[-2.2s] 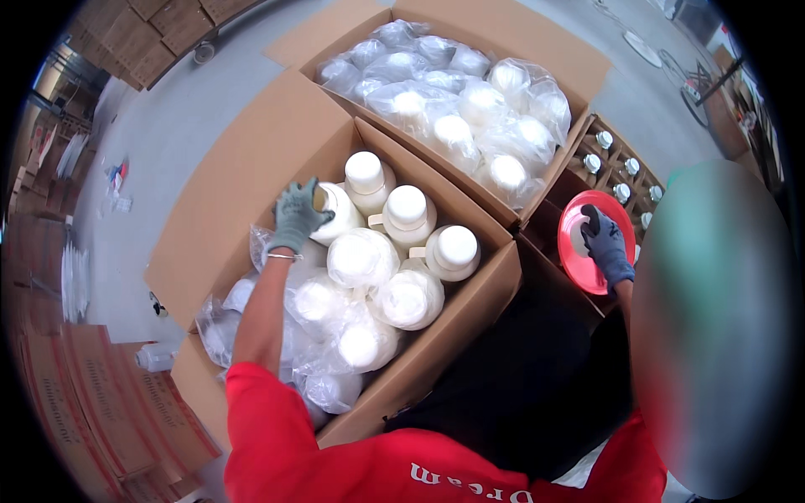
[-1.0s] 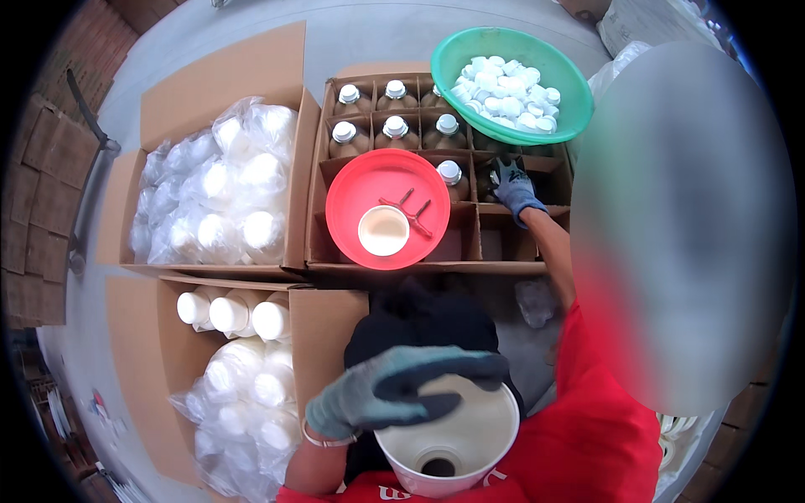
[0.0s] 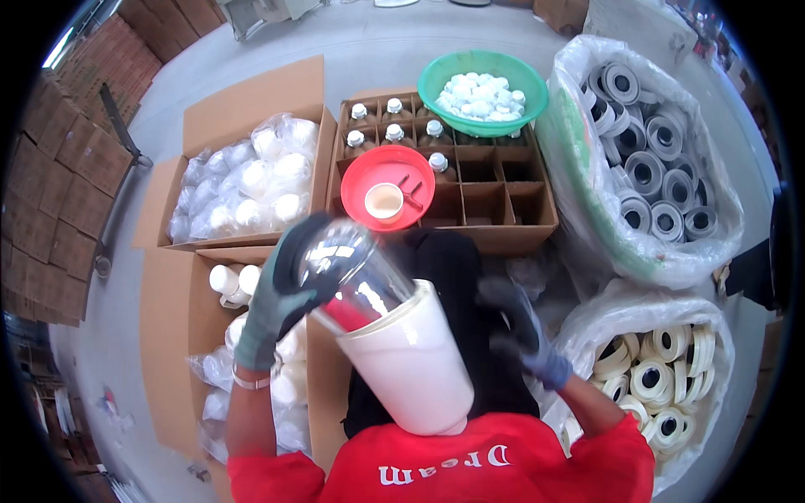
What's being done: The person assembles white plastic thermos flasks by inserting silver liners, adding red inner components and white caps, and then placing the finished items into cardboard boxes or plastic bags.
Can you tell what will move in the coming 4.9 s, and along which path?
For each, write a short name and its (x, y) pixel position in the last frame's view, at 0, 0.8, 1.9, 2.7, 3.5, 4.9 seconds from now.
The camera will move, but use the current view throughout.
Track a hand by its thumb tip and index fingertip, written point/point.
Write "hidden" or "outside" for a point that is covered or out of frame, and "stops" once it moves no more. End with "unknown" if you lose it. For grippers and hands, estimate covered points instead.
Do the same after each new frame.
white thermos shell with handle: (405, 362) (385, 299) (377, 304) (422, 325) (441, 360) (426, 366)
silver glass liner: (356, 277) (449, 292) (406, 283) (416, 288) (438, 325) (427, 332)
left hand: (331, 279)/(317, 220) (364, 339)/(354, 305) (391, 300)/(378, 274) (401, 306)/(430, 258) (409, 335)/(435, 295) (423, 224)/(395, 159)
right hand: (489, 348)/(486, 295) (447, 384)/(445, 215) (338, 306)/(302, 157) (465, 390)/(469, 365) (581, 364)/(585, 361) (418, 212)/(412, 174)

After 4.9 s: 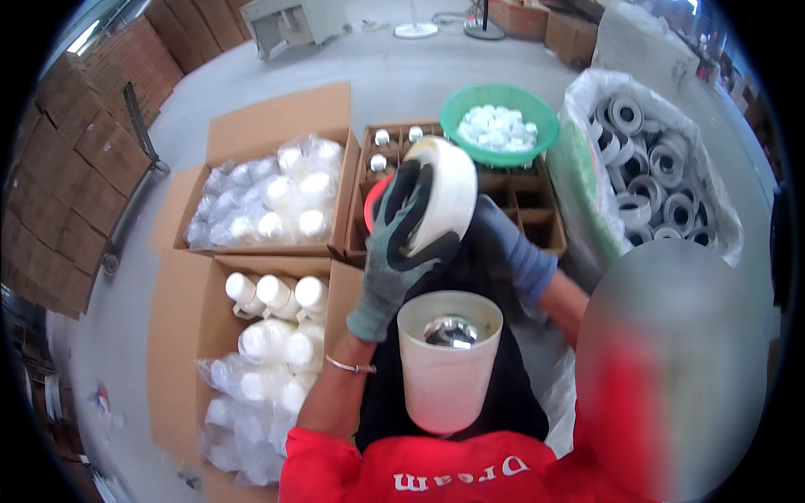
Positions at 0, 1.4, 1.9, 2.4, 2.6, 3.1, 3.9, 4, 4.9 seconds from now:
white thermos shell with handle: (449, 365) (425, 375) (475, 407) (491, 369) (477, 368) (504, 336) (492, 330) (494, 327) (432, 401)
cream thermos base with black centre: (440, 199) (429, 321) (557, 371) (573, 347) (566, 334) (564, 322) (550, 297) (553, 295) (439, 349)
left hand: (447, 236)/(427, 178) (398, 310)/(407, 275) (436, 382)/(450, 369) (460, 381)/(480, 348) (440, 343)/(449, 320) (436, 345)/(450, 324) (412, 329)/(422, 310) (419, 333)/(430, 311) (380, 384)/(388, 363)
right hand: (443, 226)/(436, 194) (465, 344)/(443, 305) (548, 334)/(539, 303) (536, 288)/(511, 277) (551, 277)/(517, 274) (552, 280)/(523, 276) (540, 288)/(521, 252) (542, 280)/(522, 251) (454, 403)/(400, 344)

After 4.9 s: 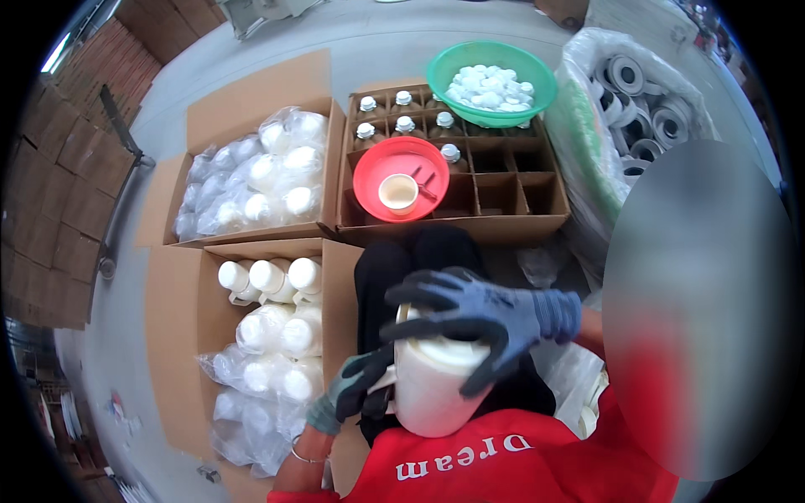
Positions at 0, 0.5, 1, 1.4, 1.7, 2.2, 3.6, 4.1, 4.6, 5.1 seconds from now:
white thermos shell with handle: (438, 387) (345, 347) (307, 265) (301, 250) (439, 334) (441, 368) stops
white cup cap: (399, 191) (394, 194) (416, 214) (444, 228) (446, 211) (414, 287) stops
cream thermos base with black centre: (443, 332) (270, 304) (245, 276) (193, 271) (435, 430) hidden hidden hidden hidden hidden
clear plastic bag: (541, 264) (541, 264) (541, 264) (541, 264) (541, 264) (541, 264) (363, 230) (342, 243) (385, 243) (434, 343)
left hand: (383, 370)/(390, 345) (349, 383)/(329, 362) (330, 307)/(337, 311) (349, 303)/(337, 281) (371, 308)/(356, 259) (324, 275)/(327, 256) (341, 261)/(325, 231) (346, 271)/(353, 256) (331, 346)/(340, 335) (362, 406)/(374, 394)
right hand: (461, 395)/(399, 336) (407, 217)/(405, 208) (425, 195)/(399, 167) (445, 233)/(423, 198) (430, 187)/(412, 196) (519, 300)/(522, 281) (450, 189)/(445, 169) (369, 195)/(348, 202) (477, 254)/(474, 240) (518, 424)/(509, 406)

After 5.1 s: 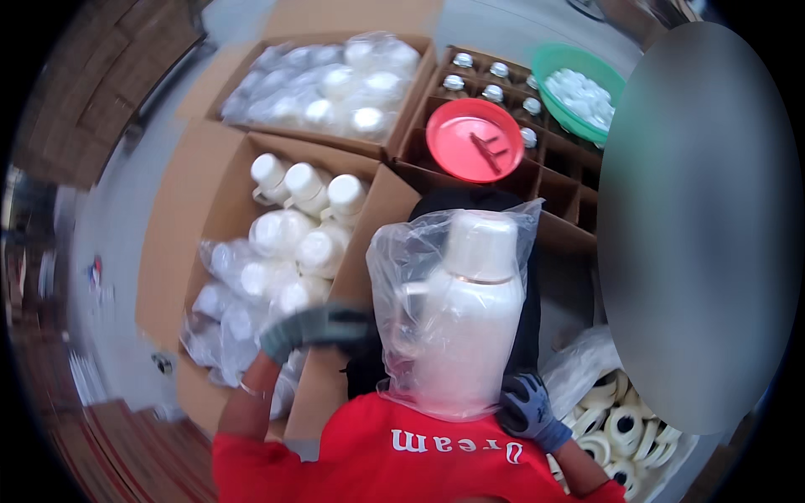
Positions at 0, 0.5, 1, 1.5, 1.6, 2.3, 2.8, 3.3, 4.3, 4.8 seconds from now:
white thermos shell with handle: (463, 340) (345, 281) (253, 222) (247, 219) stops
white thermos shell with handle: (347, 202) (347, 202) (347, 202) (347, 202) (343, 209) (428, 159) (460, 313) (469, 298) (476, 317) (369, 343)
white cup cap: (482, 245) (236, 251) (242, 208) (234, 215) stops
white cup cap: (346, 192) (346, 192) (346, 192) (346, 192) (337, 200) (532, 244) (474, 154) (456, 134) stops
silver glass liner: (528, 142) (528, 142) (528, 142) (528, 142) (528, 142) (528, 142) (528, 142) (530, 148) (486, 210) (420, 389)
clear plastic bag: (447, 308) (334, 285) (252, 219) (237, 215) stops
left hand: (372, 341)/(383, 335) (287, 319)/(291, 311) (252, 246)/(247, 248) (334, 220)/(329, 222) (339, 221)/(336, 223) (387, 259)/(384, 233) (366, 283)/(372, 268) (451, 227)/(469, 231) (470, 209)/(463, 149) (319, 310)/(330, 295)
right hand: (497, 419)/(498, 398) (424, 288)/(420, 254) (426, 218)/(418, 191) (419, 219)/(413, 197) (422, 219)/(417, 196) (504, 281)/(506, 247) (479, 156)/(491, 127) (527, 148)/(528, 132) (540, 332)/(560, 282) (468, 429)/(466, 349)

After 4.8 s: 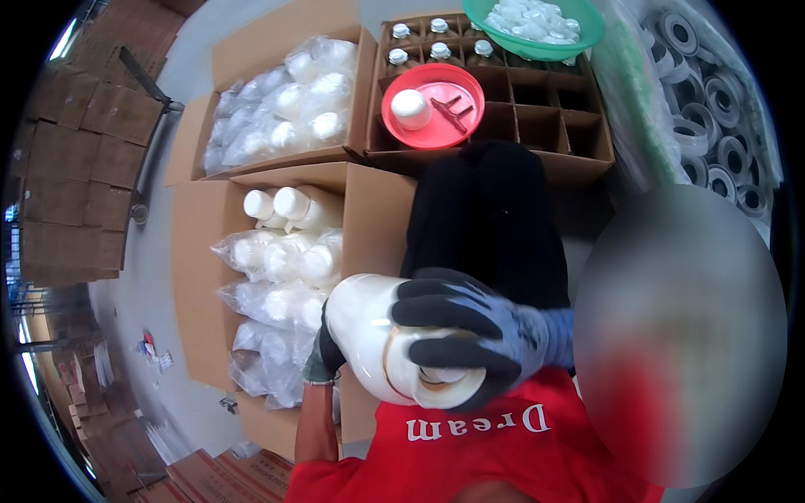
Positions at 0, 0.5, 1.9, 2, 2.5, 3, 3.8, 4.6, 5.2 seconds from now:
white thermos shell with handle: (384, 337) (419, 173) (476, 290) (483, 286) (497, 302) (492, 312) (461, 301) (474, 329) (475, 328)
silver glass liner: (438, 371) (494, 126) (471, 243) (470, 250) (493, 261) (481, 268) hidden hidden hidden
cream thermos base with black centre: hidden hidden (640, 366) (641, 359) (673, 291) (459, 77) (473, 244) (447, 279) (507, 253)
left hand: (338, 317)/(346, 299) (419, 241)/(418, 219) (458, 236)/(483, 209) (467, 221)/(487, 188) (516, 220)/(537, 169) (416, 144)/(437, 98) (432, 309)/(471, 238) (496, 341)/(466, 262) (478, 200)/(483, 168)
right hand: (460, 414)/(419, 336) (462, 186)/outside (621, 372)/(631, 374) (632, 354)/(635, 357) (660, 307)/(667, 300) (478, 143)/(484, 68) (498, 212)/(480, 195) (425, 242)/(401, 244) (518, 322)/(514, 252)

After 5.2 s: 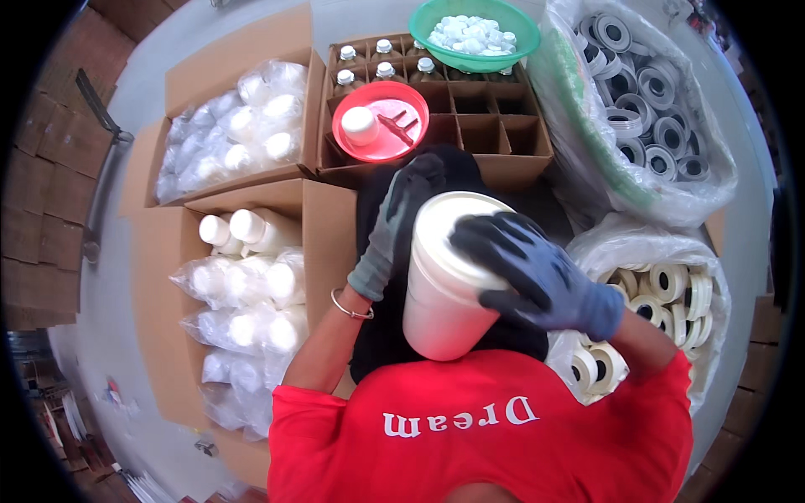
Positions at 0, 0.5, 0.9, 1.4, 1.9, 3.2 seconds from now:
white thermos shell with handle: (450, 302) (471, 324) (483, 284) (495, 259) (494, 226) (488, 249)
cream thermos base with black centre: (465, 236) (545, 297) (559, 269) (571, 239) (573, 226) (540, 192)
left hand: (431, 196)/(432, 169) (427, 297)/(433, 287) (415, 258)/(417, 239) (441, 245)/(449, 220) (458, 253)/(472, 234) (403, 246)/(407, 226)
right hand: (487, 292)/(473, 229) (545, 277)/(530, 245) (565, 291)/(550, 200) (554, 245)/(550, 191) (554, 208)/(534, 187) (563, 246)/(514, 146)

